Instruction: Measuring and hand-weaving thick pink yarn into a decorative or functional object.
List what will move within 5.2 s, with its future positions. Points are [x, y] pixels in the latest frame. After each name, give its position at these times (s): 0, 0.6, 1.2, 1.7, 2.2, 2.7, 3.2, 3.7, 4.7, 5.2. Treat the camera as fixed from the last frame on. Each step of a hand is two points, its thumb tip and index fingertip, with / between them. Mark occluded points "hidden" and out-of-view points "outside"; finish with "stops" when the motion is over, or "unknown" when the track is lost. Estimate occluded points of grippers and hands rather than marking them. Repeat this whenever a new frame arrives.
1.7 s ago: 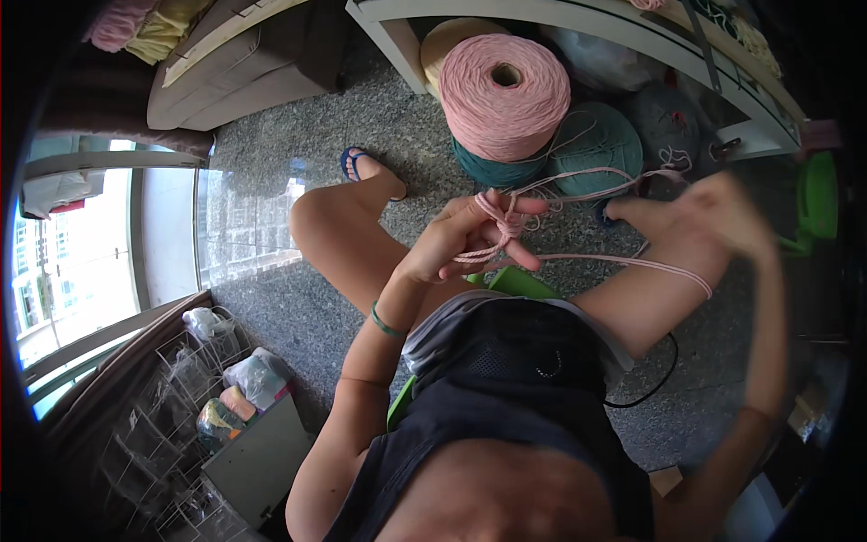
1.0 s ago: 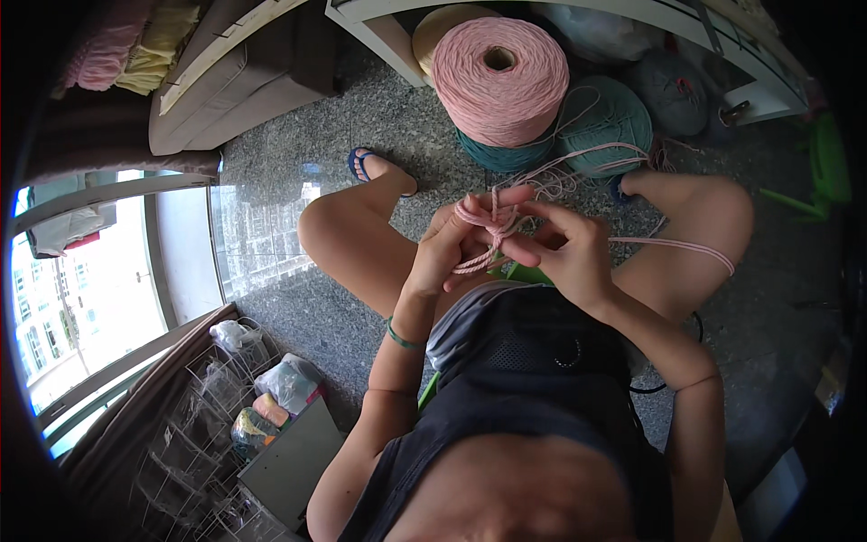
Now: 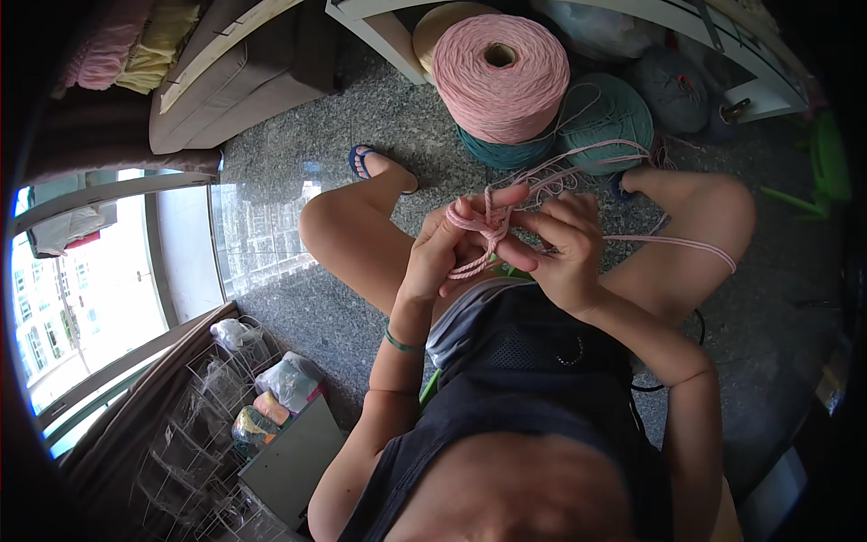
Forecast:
thick pink yarn cord: [494, 233] [506, 219] [505, 226] [503, 223] [501, 225] [497, 224] [501, 218] [513, 228] [473, 198] [531, 214]
left hand: [460, 196]/[509, 191] [478, 200]/[511, 191] [480, 209]/[507, 191] [480, 210]/[501, 190] [472, 209]/[508, 185] [464, 207]/[485, 171] [471, 208]/[485, 169] [483, 208]/[520, 204] [451, 176]/[496, 184] [514, 205]/[548, 215]
right hand: [510, 239]/[514, 222] [528, 225]/[536, 225] [526, 239]/[535, 239] [516, 241]/[528, 237] [517, 239]/[524, 231] [517, 242]/[524, 232] [520, 234]/[526, 230] [535, 233]/[546, 231] unknown

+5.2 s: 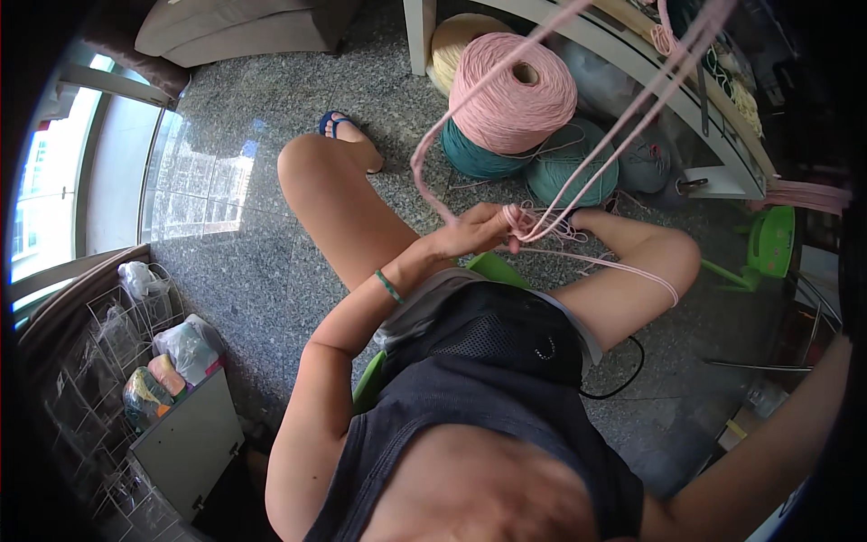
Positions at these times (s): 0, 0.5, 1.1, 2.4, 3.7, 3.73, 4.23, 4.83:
thick pink yarn cord: [519, 226] [511, 221] [528, 246] [529, 234] [518, 215] [519, 213] [506, 233] [517, 201]
left hand: [511, 213]/[528, 233] [534, 241]/[560, 265] [522, 227]/[551, 260] [521, 225]/[543, 240] [501, 210]/[514, 214] [497, 209]/[510, 213] [461, 211]/[467, 213] [517, 197]/[525, 196]

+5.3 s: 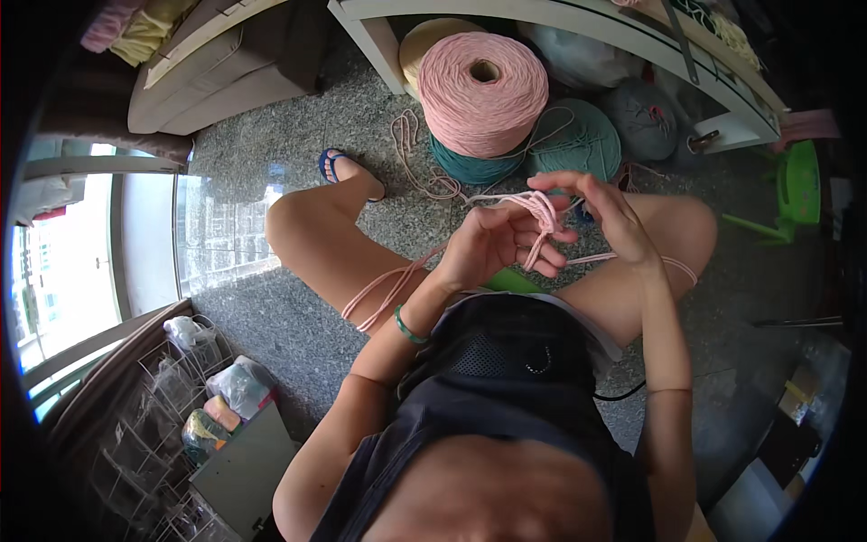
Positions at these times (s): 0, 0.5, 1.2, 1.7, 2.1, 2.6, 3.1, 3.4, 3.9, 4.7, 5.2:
thick pink yarn cord: [543, 213] [533, 225] [525, 199] [518, 193] [507, 196] [518, 203] [528, 212] [529, 217] [532, 216] [522, 203] [530, 209]
left hand: [506, 196]/[563, 205] [485, 190]/[556, 232] [473, 164]/[547, 184] [489, 169]/[539, 184] [494, 187]/[532, 191] [485, 180]/[535, 191] [527, 233]/[545, 215] [524, 244]/[546, 225] [524, 247]/[544, 227] [527, 224]/[516, 192] [519, 234]/[533, 240]
right hand: [594, 171]/[547, 188] [519, 171]/[510, 198] [557, 212]/[551, 209] [538, 210]/[546, 194] [532, 215]/[536, 202] [545, 211]/[546, 204] [551, 181]/[546, 197] [525, 182]/[515, 212] [532, 174]/[519, 185] [551, 144]/[551, 151] [563, 142]/[563, 150]

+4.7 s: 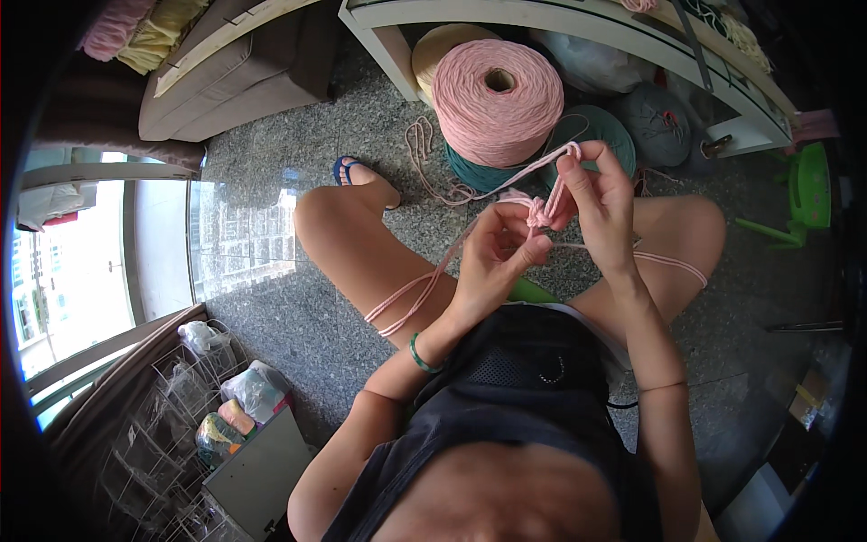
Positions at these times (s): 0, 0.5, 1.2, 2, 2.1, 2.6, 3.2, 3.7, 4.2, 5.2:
thick pink yarn cord: [538, 220] [546, 225] [546, 247] [546, 243] [545, 242] [558, 251] [530, 225] stops
left hand: [542, 240]/[531, 207] [535, 249]/[549, 254] [515, 215]/[557, 236] [547, 250]/[552, 252] [545, 251]/[550, 253] [550, 262]/[564, 269] [498, 199]/[549, 221] [496, 204]/[541, 219] [528, 235]/[540, 225] [529, 234]/[548, 225]
right hand: [567, 162]/[566, 168] [578, 159]/[578, 166] [541, 179]/[546, 187] [529, 223]/[542, 233] [528, 226]/[536, 231] [504, 231]/[506, 230] [557, 243]/[563, 234] [539, 241]/[548, 231] [545, 248]/[553, 246] [543, 253]/[544, 256]

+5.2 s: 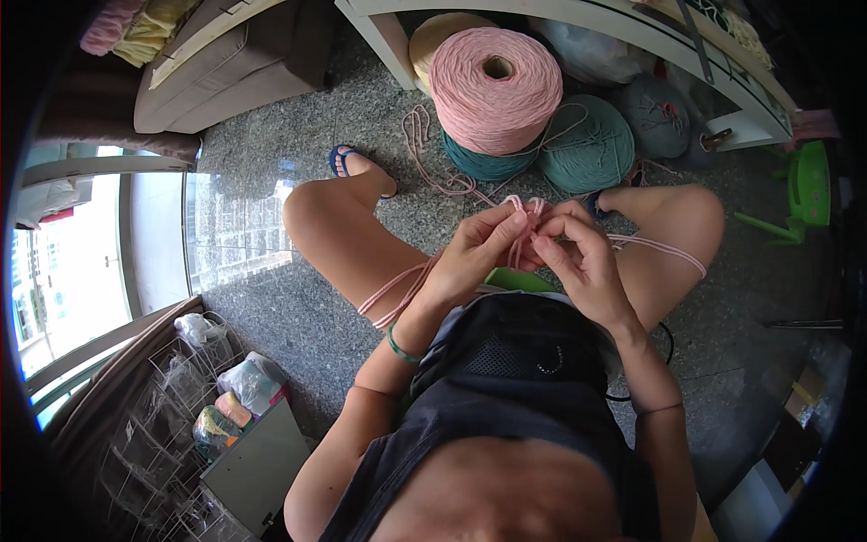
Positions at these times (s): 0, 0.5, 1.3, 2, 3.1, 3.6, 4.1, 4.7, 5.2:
thick pink yarn cord: [530, 214] [517, 207] [505, 201] [528, 223] [526, 211] [522, 223] [532, 226] [536, 232] [538, 234]
left hand: [527, 220]/[546, 212] [519, 208]/[540, 207] [515, 211]/[516, 189] [511, 208]/[536, 213] [507, 204]/[511, 214] [490, 196]/[500, 203] [518, 233]/[519, 230] [523, 244]/[515, 236] [521, 250]/[517, 243]
right hand: [542, 240]/[543, 243] [553, 231]/[564, 235] [535, 252]/[538, 261] [556, 211]/[548, 219] [522, 225]/[529, 223] [537, 215]/[539, 210] [550, 235]/[559, 225] [549, 251]/[568, 248] [558, 243]/[575, 246]

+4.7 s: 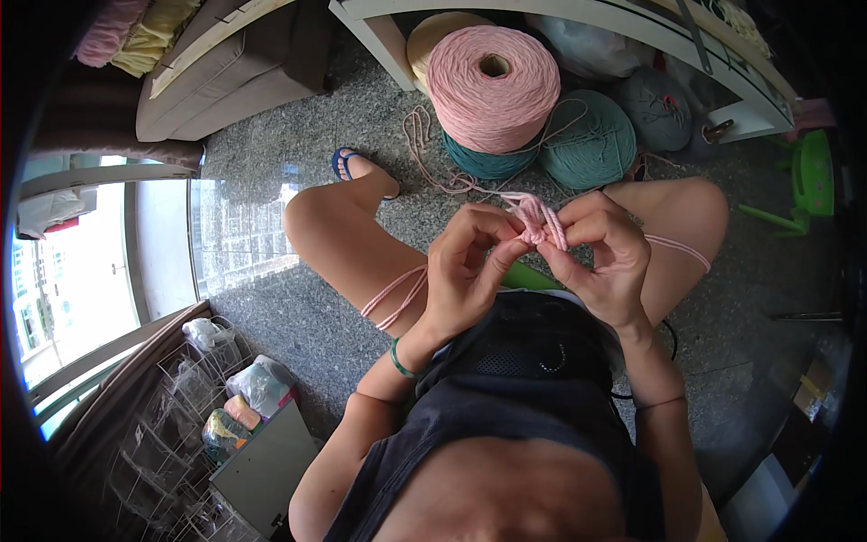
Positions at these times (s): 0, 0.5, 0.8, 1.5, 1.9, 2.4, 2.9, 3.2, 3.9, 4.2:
thick pink yarn cord: [534, 230] [535, 232] [537, 234] [532, 237] [538, 243] [534, 243] [528, 233] [535, 240] [539, 244] [543, 247]
left hand: [521, 242]/[513, 235] [518, 249]/[515, 242] [521, 248]/[518, 238] [527, 259]/[526, 249] [528, 267]/[523, 263] [538, 262]/[530, 234] [545, 249]/[535, 221] [541, 256]/[534, 229] [528, 256]/[523, 246] [530, 272]/[520, 264]
right hand: [547, 249]/[566, 246] [556, 241]/[573, 243] [560, 237]/[574, 239] [544, 249]/[563, 241] [562, 236]/[578, 240] [563, 232]/[564, 226] [551, 221]/[554, 220] [560, 224]/[560, 226] [548, 275]/[562, 250] [549, 285]/[569, 258]

